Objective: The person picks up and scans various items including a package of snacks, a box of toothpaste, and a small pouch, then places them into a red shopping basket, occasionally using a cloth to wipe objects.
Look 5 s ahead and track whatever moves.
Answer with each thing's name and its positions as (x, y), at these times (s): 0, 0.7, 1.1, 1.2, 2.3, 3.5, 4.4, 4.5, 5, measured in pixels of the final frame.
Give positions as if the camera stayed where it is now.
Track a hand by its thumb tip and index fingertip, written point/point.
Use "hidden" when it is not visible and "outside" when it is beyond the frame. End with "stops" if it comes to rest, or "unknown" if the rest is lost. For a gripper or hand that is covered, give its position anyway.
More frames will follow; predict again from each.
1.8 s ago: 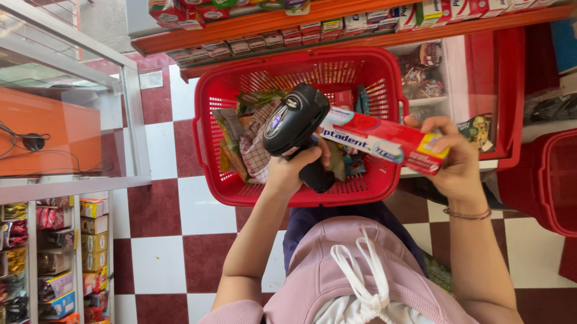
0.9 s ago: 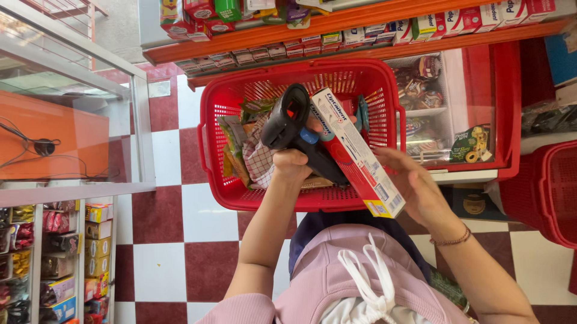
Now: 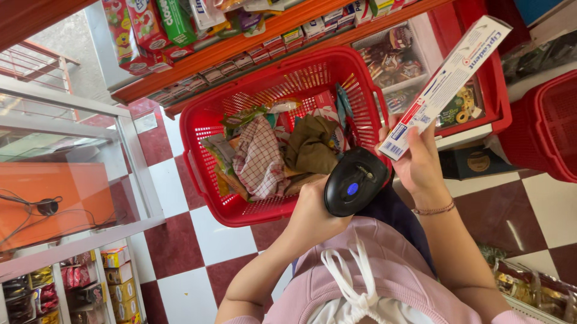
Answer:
black handheld barcode scanner: (354, 183) (424, 142) (436, 93) (426, 84) (478, 23) (475, 25) (482, 89) (423, 103) (313, 104)
Ciptadent toothpaste box: (444, 87) (505, 56) (556, 18) (563, 6) outside outside outside stops
left hand: (355, 203)/(349, 191) (438, 164)/(431, 155) (455, 110)/(446, 99) (446, 101)/(438, 93) (471, 37)/(474, 18) (467, 39)/(468, 28) (484, 116)/(472, 89) (427, 129)/(416, 102) (321, 114)/(313, 104)
right hand: (411, 129)/(414, 101) (475, 108)/(476, 73) (530, 65)/(546, 41) (537, 54)/(552, 31) outside outside (453, 25)/outside (437, 37)/(453, 10) (354, 79)/(357, 67)

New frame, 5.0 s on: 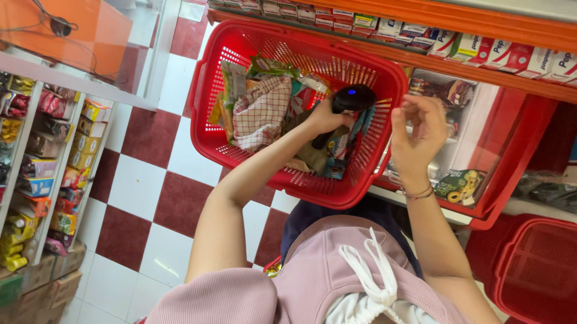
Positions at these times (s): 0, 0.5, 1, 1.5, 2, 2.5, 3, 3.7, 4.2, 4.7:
black handheld barcode scanner: (348, 104) (358, 110) (363, 110) (347, 113) (263, 90) (273, 101) (401, 164) (472, 136) (466, 139) (461, 140)
smaller Pepsodent toothpaste box: (339, 144) (339, 144) (341, 150) (334, 140) (312, 98) (365, 107) (492, 149) (529, 175) (542, 119) (524, 96)
left hand: (348, 118)/(347, 104) (353, 123)/(358, 104) (357, 122)/(360, 107) (337, 132)/(348, 104) (266, 111)/(278, 77) (291, 130)/(284, 106) (395, 187)/(394, 172) (484, 166)/(488, 146) (471, 166)/(476, 143) (467, 166)/(470, 129)
right hand: (397, 108)/(406, 99) (375, 111)/(378, 102) (389, 111)/(388, 105) (383, 106)/(383, 99) (364, 114)/(366, 102) (393, 150)/(411, 127) (492, 195)/(523, 177) (524, 198)/(487, 189) (518, 160)/(507, 148) (507, 128)/(496, 121)

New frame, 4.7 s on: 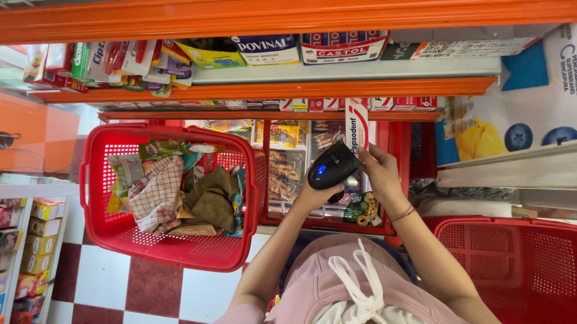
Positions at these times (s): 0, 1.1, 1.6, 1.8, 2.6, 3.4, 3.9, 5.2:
black handheld barcode scanner: (332, 167) (335, 132) (335, 129) (333, 132) (190, 167) (235, 203) (231, 210) (202, 217)
smaller Pepsodent toothpaste box: (357, 124) (358, 104) (353, 105) hidden hidden hidden hidden hidden
olive green cloth: (212, 198) (212, 198) (212, 198) (212, 198) (212, 198) (212, 198) (212, 198) (199, 195)
left hand: (343, 189)/(335, 156) (347, 152)/(345, 137) (346, 149)/(343, 135) (347, 150)/(341, 138) (200, 184)/(191, 173) (231, 196)/(227, 183) (234, 195)/(228, 187) (190, 191)/(195, 178)
right hand: (361, 150)/(356, 145) (363, 114)/(369, 111) (362, 111)/(368, 109) (360, 113)/(365, 114) (199, 153)/(203, 152) (238, 158)/(245, 152) (222, 147)/(231, 141) (214, 157)/(214, 134)

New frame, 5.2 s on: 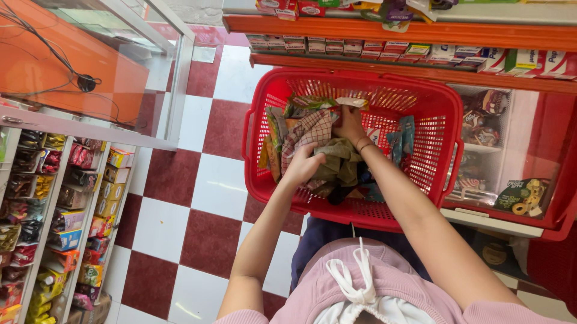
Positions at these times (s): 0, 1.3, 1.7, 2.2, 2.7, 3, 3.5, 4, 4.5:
large Pepsodent toothpaste box: hidden (404, 152) (482, 142) outside outside outside outside outside (571, 202)
olive green cloth: (335, 164) (401, 153) (493, 207) (567, 258) outside outside (555, 234) outside outside
left hand: (322, 158)/(320, 146) (418, 171)/(388, 118) (465, 217)/(481, 182) (511, 252)/(542, 232) outside outside (527, 238)/(508, 204) outside outside
right hand: (331, 126)/(337, 101) (405, 146)/(414, 104) (517, 142)/(503, 95) outside outside outside outside outside (576, 190)/(567, 153)

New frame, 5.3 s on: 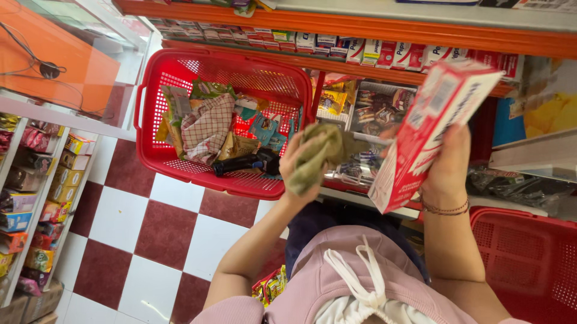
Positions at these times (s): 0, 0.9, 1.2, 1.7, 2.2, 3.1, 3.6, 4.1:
large Pepsodent toothpaste box: (431, 133) (297, 157) (294, 110) (306, 98) (264, 125) (297, 157) (320, 155) (299, 142)
olive green cloth: (317, 155) (203, 117) (209, 137) (205, 143) (225, 139) (238, 75) (230, 114) (230, 114)
red and white checkered cloth: (207, 128) (207, 128) (207, 128) (207, 128) (207, 128) (207, 128) (212, 115) (192, 103)
left hand: (331, 164)/(328, 141) (274, 127)/(254, 97) (267, 152)/(260, 126) (246, 164)/(242, 146) (246, 152)/(264, 141) (272, 89)/(272, 77) (251, 127)/(235, 108) (216, 112)/(205, 86)
right hand: (448, 126)/(420, 107) (304, 139)/(296, 135) (298, 124)/(292, 111) (312, 93)/(300, 80) (260, 146)/(281, 76) (324, 128)/(296, 129) (352, 126)/(316, 135) (321, 111)/(298, 111)

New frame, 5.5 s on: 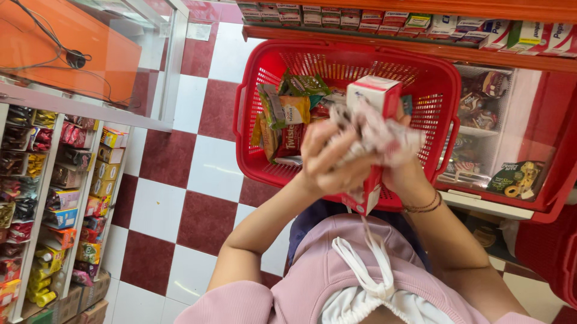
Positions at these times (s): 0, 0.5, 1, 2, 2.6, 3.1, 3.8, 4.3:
black handheld barcode scanner: (364, 167) (364, 167) (364, 167) (364, 167) (364, 167) (364, 167) (376, 163) (412, 127)
large Pepsodent toothpaste box: (371, 144) (458, 100) (440, 90) (425, 92) (385, 165) (418, 154) (434, 153) (432, 148)
red and white checkered cloth: (379, 137) (372, 146) (409, 156) (436, 139) (351, 60) (320, 120) (321, 126) (321, 126)
left hand: (371, 159)/(371, 152) (378, 163)/(371, 136) (397, 189)/(393, 164) (399, 151)/(387, 119) (341, 66)/(334, 42) (338, 141)/(335, 113) (352, 175)/(343, 142) (349, 156)/(350, 131)
right hand: (402, 125)/(388, 97) (486, 94)/(468, 73) (459, 105)/(448, 69) (445, 92)/(429, 69) (398, 151)/(382, 140) (432, 163)/(411, 144) (437, 170)/(421, 142) (431, 163)/(426, 132)

